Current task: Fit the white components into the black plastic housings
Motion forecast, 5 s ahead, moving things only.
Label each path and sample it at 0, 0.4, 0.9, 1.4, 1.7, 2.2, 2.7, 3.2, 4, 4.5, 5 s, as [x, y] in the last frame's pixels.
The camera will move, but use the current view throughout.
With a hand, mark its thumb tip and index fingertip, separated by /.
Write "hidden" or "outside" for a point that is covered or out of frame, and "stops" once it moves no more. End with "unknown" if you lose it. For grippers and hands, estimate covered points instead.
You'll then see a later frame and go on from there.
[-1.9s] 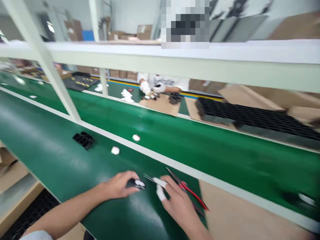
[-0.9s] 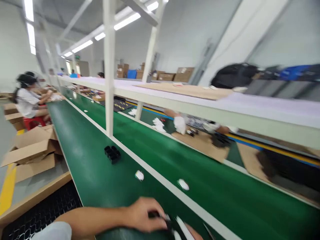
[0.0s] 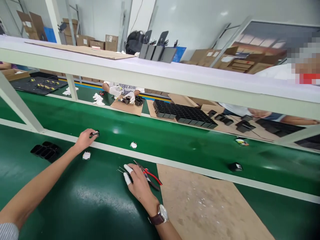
black housing with white insert: [95, 134] [173, 157] stops
metal tweezers: [123, 171] [130, 176] [130, 176] [130, 176] [130, 176] [130, 176] [130, 176] [130, 176] [130, 176] [124, 172] [126, 171]
white pronged component: [134, 145] [136, 147] [102, 180] [115, 184] [114, 182] [109, 181] [106, 183] [104, 182] [107, 180] [112, 176] [100, 140]
black plastic housing: [37, 150] [37, 150] [35, 152] [102, 173] [104, 180] [103, 183] [102, 184] [101, 186] [105, 182] [110, 180] [98, 141]
left hand: [99, 137]/[96, 136] [77, 137]/[75, 131] [52, 162]/[49, 162] [104, 180]/[103, 177] [103, 191]/[106, 169] [104, 189]/[109, 170] [103, 190]/[109, 171] [104, 194]/[110, 172] [105, 191]/[110, 192] [107, 190]/[109, 189] [98, 143]/[95, 142]
right hand: [128, 173]/[124, 165] [136, 147]/[136, 144] [110, 189]/[102, 184] [114, 189]/[111, 178] [117, 189]/[114, 175] [117, 190]/[112, 181] [114, 191]/[109, 188] [110, 194]/[107, 183] [116, 189]/[112, 178] [126, 179]/[124, 168] [133, 179]/[126, 174]

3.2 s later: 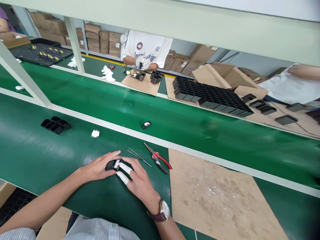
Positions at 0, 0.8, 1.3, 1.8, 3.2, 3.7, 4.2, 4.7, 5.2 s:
metal tweezers: [140, 157] [140, 157] [135, 153] [137, 152] [141, 160] stops
white pronged component: [117, 164] [121, 163] [128, 159] [113, 119] [161, 132] stops
black plastic housing: [112, 165] [118, 163] [125, 161] [112, 121] [160, 134] stops
white pronged component: [95, 133] [95, 133] [95, 133] [95, 133] [120, 161] [123, 161] [125, 161] [120, 164] [120, 164]
black plastic housing: [56, 120] [56, 120] [56, 120] [56, 120] [103, 152] [111, 153] [110, 160] [112, 162] [112, 162]
left hand: [114, 170]/[121, 152] [115, 168]/[120, 170] [117, 167]/[119, 167] [108, 122]/[105, 121] [106, 157]/[101, 159] [112, 162]/[115, 145] [110, 169]/[118, 152] [116, 169]/[119, 155] [116, 169]/[120, 156]
right hand: [120, 172]/[118, 163] [127, 168]/[123, 158] [137, 159]/[136, 149] [143, 160]/[137, 155] [124, 166]/[117, 159] [128, 165]/[125, 156] [131, 166]/[126, 158] [125, 169]/[124, 160] [123, 170]/[120, 164]

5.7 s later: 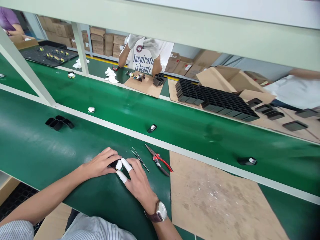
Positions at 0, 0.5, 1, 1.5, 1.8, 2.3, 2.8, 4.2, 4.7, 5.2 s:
metal tweezers: [141, 160] [141, 160] [123, 161] [120, 161] [119, 160] [119, 160] [134, 154] [146, 155] [150, 187] [141, 178]
white pronged component: [119, 165] [116, 163] [113, 160] [111, 159] [111, 160] [110, 159] [114, 159] [153, 123] stops
black plastic housing: [114, 163] [111, 163] [110, 160] [108, 160] [108, 160] [107, 160] [113, 160] [152, 125] stops
white pronged component: [91, 109] [91, 109] [91, 109] [91, 109] [91, 109] [91, 109] [91, 109] [91, 109] [174, 133] [136, 154]
left hand: [117, 169]/[123, 159] [117, 169]/[123, 159] [115, 164]/[118, 154] [115, 164]/[118, 154] [115, 164]/[118, 154] [115, 164]/[118, 154] [114, 166]/[119, 163] [137, 147]/[142, 147] [159, 134]/[166, 126] [128, 154]/[134, 143]
right hand: [122, 171]/[120, 163] [118, 171]/[118, 162] [134, 167]/[128, 163] [131, 167]/[125, 169] [131, 167]/[126, 170] [130, 165]/[124, 166] [141, 158]/[136, 154] [150, 161]/[143, 155] [145, 159]/[146, 153] [148, 170]/[143, 161]

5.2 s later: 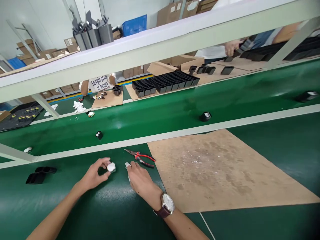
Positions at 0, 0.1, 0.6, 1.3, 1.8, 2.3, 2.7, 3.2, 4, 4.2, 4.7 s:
metal tweezers: [125, 186] [122, 185] [108, 179] [123, 159] [132, 160] stops
white pronged component: [111, 167] [112, 179] [108, 191] [108, 191] [108, 191] [104, 180] [105, 180] [103, 181] [97, 181] stops
black plastic housing: [50, 170] [50, 170] [50, 170] [50, 170] [50, 170] [79, 170] [95, 183] [96, 183] [98, 182] stops
left hand: [109, 170]/[110, 157] [108, 182]/[110, 166] [103, 181]/[105, 182] [85, 174]/[87, 180] [69, 184]/[71, 177] [78, 176]/[78, 177] [97, 187]/[98, 172] [97, 189]/[96, 169] [98, 186]/[95, 169] stops
right hand: [134, 175]/[127, 169] [128, 173]/[120, 170] [108, 183]/[104, 176] [125, 165]/[117, 160] [106, 172]/[100, 169] [110, 183]/[100, 177] [112, 183]/[105, 171] [110, 184]/[100, 174] [106, 183]/[96, 176] [106, 184]/[95, 177] [105, 184]/[99, 182]

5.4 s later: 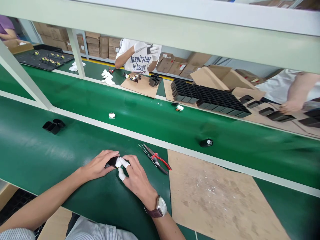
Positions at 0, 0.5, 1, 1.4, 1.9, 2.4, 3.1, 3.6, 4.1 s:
white pronged component: [118, 162] [113, 161] [116, 163] [117, 164] [115, 165] [113, 166] [120, 160] [109, 129] [103, 111]
black plastic housing: [113, 161] [109, 162] [121, 163] [122, 165] [124, 166] [113, 168] [120, 161] [126, 153] [101, 114]
white pronged component: [111, 115] [111, 115] [111, 115] [133, 120] [103, 141] stops
left hand: [113, 166]/[119, 153] [111, 167]/[117, 152] [120, 130]/[123, 121] [131, 124]/[132, 116] [104, 146]/[107, 135] [111, 167]/[113, 159] [115, 168]/[116, 169] [111, 143]/[109, 147] [101, 115]/[101, 112]
right hand: [123, 167]/[118, 162] [116, 168]/[114, 162] [114, 168]/[114, 157] [114, 168]/[114, 163] [114, 167]/[112, 162] [116, 170]/[119, 157] [126, 165]/[123, 155] [127, 163]/[123, 155] [126, 164]/[122, 159]

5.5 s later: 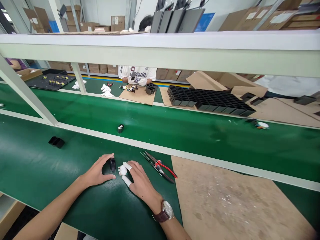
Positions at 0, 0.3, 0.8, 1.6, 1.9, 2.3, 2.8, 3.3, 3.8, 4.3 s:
white pronged component: [122, 171] [123, 170] [119, 171] [117, 172] [116, 171] [116, 173] [117, 173] [118, 173] [119, 174] [120, 170]
black plastic housing: [113, 165] [114, 166] [112, 170] [113, 172] [111, 173] [112, 175] [113, 174] [113, 174] [114, 174] [111, 167]
left hand: [113, 175]/[114, 154] [114, 173]/[116, 156] [114, 175]/[118, 159] [116, 178]/[119, 160] [115, 177]/[119, 161] [115, 179]/[120, 162] [115, 179]/[120, 163] [115, 178]/[120, 164] [116, 179]/[121, 168] [114, 173]/[116, 161]
right hand: [125, 174]/[121, 163] [126, 174]/[123, 164] [124, 177]/[121, 165] [122, 179]/[119, 170] [118, 181]/[115, 173] [120, 179]/[116, 177] [121, 179]/[118, 172] [120, 177]/[116, 170] [123, 176]/[118, 172] [127, 175]/[123, 169]

